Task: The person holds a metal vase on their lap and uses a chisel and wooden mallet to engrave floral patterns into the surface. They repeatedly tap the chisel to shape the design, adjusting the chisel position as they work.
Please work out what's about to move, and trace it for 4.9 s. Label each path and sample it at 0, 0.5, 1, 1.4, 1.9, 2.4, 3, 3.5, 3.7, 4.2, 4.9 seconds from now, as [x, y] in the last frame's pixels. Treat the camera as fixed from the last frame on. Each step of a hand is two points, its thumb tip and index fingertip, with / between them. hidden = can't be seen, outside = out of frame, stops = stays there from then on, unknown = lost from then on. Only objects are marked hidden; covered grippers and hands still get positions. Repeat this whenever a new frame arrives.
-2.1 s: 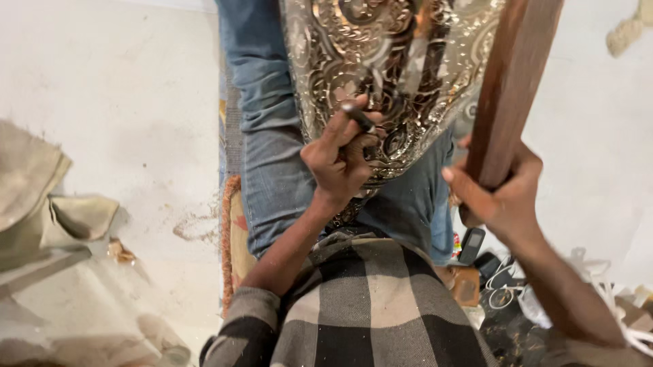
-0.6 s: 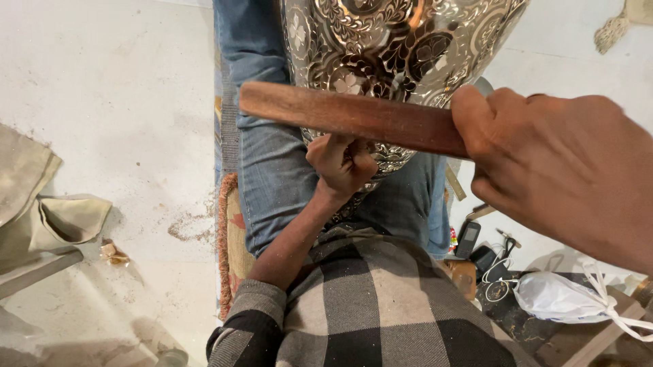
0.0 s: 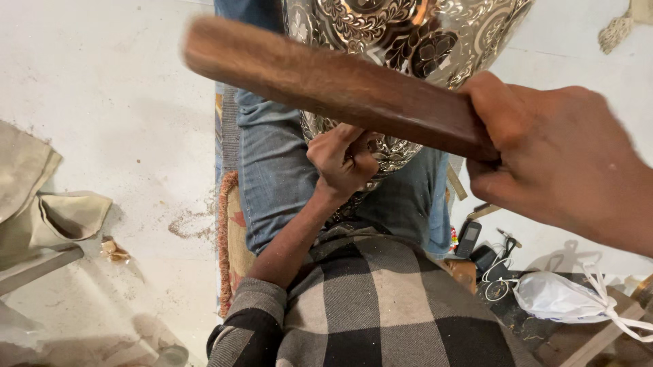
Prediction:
wooden mallet stick: [342, 90] [363, 100] [376, 100] [372, 88] [416, 56] [391, 76] [402, 56] [395, 76] [387, 76] [373, 106] [379, 99]
small metal chisel: hidden hidden hidden hidden [387, 105] [364, 106] [334, 108] [377, 120] [375, 119] hidden hidden
left hand: [354, 136]/[367, 113] [356, 139]/[371, 115] [358, 131]/[374, 116] [357, 132]/[375, 114] [358, 118]/[379, 95] [361, 117]/[374, 92] [355, 117]/[336, 94] [362, 118]/[374, 107] [358, 118]/[364, 105] [352, 130]/[369, 114] [357, 128]/[375, 111]
right hand: [472, 163]/[476, 103] [500, 173]/[506, 125] [496, 166]/[500, 121] [480, 158]/[491, 112] [500, 154]/[498, 102] [521, 153]/[526, 112] [470, 146]/[485, 107] [443, 161]/[458, 116] [470, 161]/[477, 112] [494, 175]/[501, 131] [501, 170]/[508, 134]

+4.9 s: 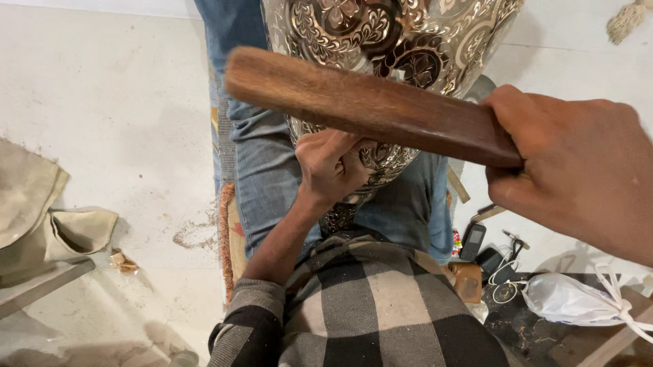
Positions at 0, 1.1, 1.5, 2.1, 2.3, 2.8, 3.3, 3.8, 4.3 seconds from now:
wooden mallet stick: [372, 107] [417, 94] [404, 121] [413, 84] [434, 76] [406, 105] [402, 70] [474, 91] [523, 93]
small metal chisel: hidden hidden hidden [391, 132] [388, 119] [388, 120] [389, 121] [374, 106] [394, 122]
left hand: [353, 136]/[369, 119] [348, 138]/[374, 115] [351, 139]/[371, 130] [354, 135]/[377, 120] [359, 117]/[380, 103] [352, 124]/[378, 112] [347, 145]/[374, 112] [351, 118]/[364, 96] [351, 125]/[385, 110]
right hand: [500, 176]/[506, 139] [484, 176]/[496, 142] [507, 178]/[507, 146] [485, 162]/[497, 134] [451, 164]/[468, 151] [500, 164]/[505, 134] [475, 156]/[485, 128] [424, 171]/[439, 159] [466, 161]/[486, 153]

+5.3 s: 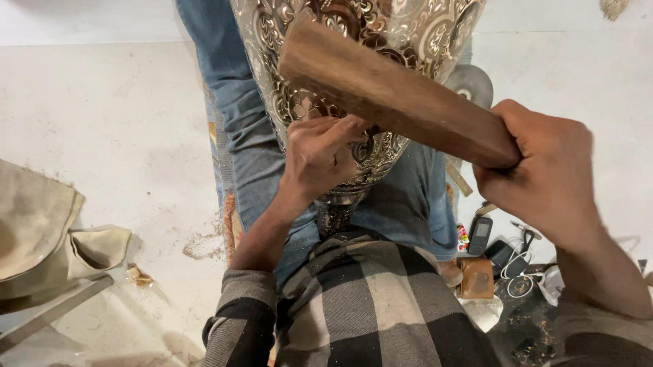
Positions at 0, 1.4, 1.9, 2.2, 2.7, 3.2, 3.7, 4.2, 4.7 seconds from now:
wooden mallet stick: [398, 97] [412, 120] [470, 111] [440, 93] [574, 84] [426, 82] [556, 67] [412, 77] [408, 92]
small metal chisel: [369, 127] hidden [392, 133] [395, 127] [389, 122] [372, 111] [384, 114] [383, 118] [378, 123]
left hand: [341, 135]/[366, 114] [350, 137]/[374, 120] [344, 137]/[388, 117] [349, 132]/[386, 106] [337, 135]/[378, 106] [336, 119]/[362, 96] [338, 123]/[371, 103] [339, 130]/[372, 100] [341, 133]/[374, 105]
right hand: [479, 164]/[484, 140] [476, 175]/[482, 155] [466, 175]/[474, 164] [471, 164]/[480, 160] [461, 137]/[479, 141] [435, 160]/[448, 147] [463, 136]/[474, 129] [466, 160]/[479, 144] [472, 161]/[477, 136]

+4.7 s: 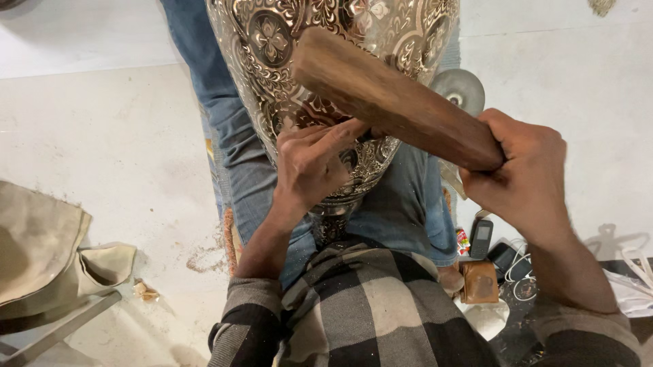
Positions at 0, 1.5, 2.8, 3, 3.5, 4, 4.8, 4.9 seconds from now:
wooden mallet stick: [398, 100] [404, 77] [337, 106] [329, 121] [338, 124] [349, 129] [353, 123] [353, 132]
small metal chisel: [369, 133] [341, 115] hidden hidden hidden hidden hidden hidden
left hand: [334, 143]/[364, 116] [331, 115]/[344, 96] [321, 162]/[335, 143] [318, 170]/[336, 145] [321, 163]/[343, 146] [323, 161]/[331, 145] [325, 169]/[339, 161] [328, 171]/[339, 160]
right hand: [465, 166]/[468, 141] [446, 158]/[460, 150] [444, 188]/[446, 153] [447, 187]/[451, 162] [441, 186]/[445, 158] [447, 188]/[448, 155] [445, 187]/[458, 161] [449, 188]/[456, 160]

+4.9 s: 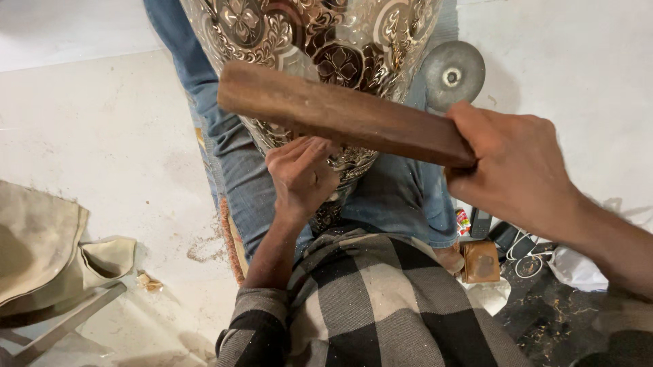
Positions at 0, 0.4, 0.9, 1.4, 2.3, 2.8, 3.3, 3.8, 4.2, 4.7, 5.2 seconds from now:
wooden mallet stick: [345, 114] [339, 104] [337, 106] [389, 72] [307, 93] [315, 119] [328, 114] [325, 124] [342, 105] [354, 111] [364, 86]
small metal chisel: hidden hidden hidden [315, 115] hidden hidden hidden hidden hidden hidden [355, 132]
left hand: [321, 156]/[331, 144] [314, 154]/[328, 141] [321, 161]/[332, 144] [323, 122]/[308, 96] [312, 131]/[322, 121] [317, 138]/[325, 136] [319, 141]/[324, 128] [325, 140]/[334, 137] [329, 141]/[338, 118] [325, 144]/[339, 128] [330, 143]/[342, 117]
right hand: [446, 170]/[453, 140] [449, 172]/[452, 139] [439, 170]/[442, 138] [403, 155]/[424, 144] [466, 154]/[476, 124] [454, 148]/[458, 116] [466, 144]/[470, 113] [464, 146]/[466, 120] [463, 150]/[470, 114] [469, 157]/[472, 128] [454, 158]/[460, 133]

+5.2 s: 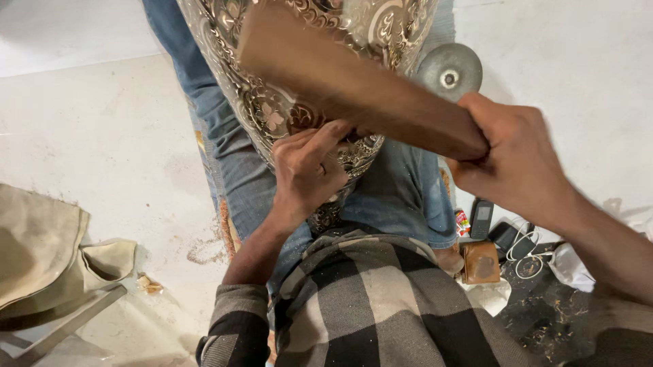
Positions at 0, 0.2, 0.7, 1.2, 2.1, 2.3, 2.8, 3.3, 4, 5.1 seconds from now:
wooden mallet stick: [362, 87] [365, 110] [393, 105] [425, 109] [396, 138] [400, 141] [418, 133] [477, 93] [441, 92] [405, 75]
small metal chisel: [353, 133] [357, 134] [366, 138] [367, 140] [358, 149] [349, 138] [367, 118] [377, 119] [379, 126] [367, 121]
left hand: [329, 144]/[340, 118] [330, 153]/[347, 124] [329, 158]/[358, 127] [325, 151]/[359, 127] [326, 168]/[361, 133] [316, 147]/[351, 124] [320, 124]/[358, 98] [334, 117]/[378, 98] [341, 131]/[387, 110] [327, 128]/[358, 106]
right hand: [452, 159]/[458, 133] [454, 164]/[458, 140] [443, 176]/[446, 152] [440, 184]/[445, 166] [433, 190]/[438, 177] [436, 199]/[440, 186] [395, 210]/[409, 193] [454, 183]/[464, 170] [443, 168]/[456, 157] [448, 162]/[456, 142]

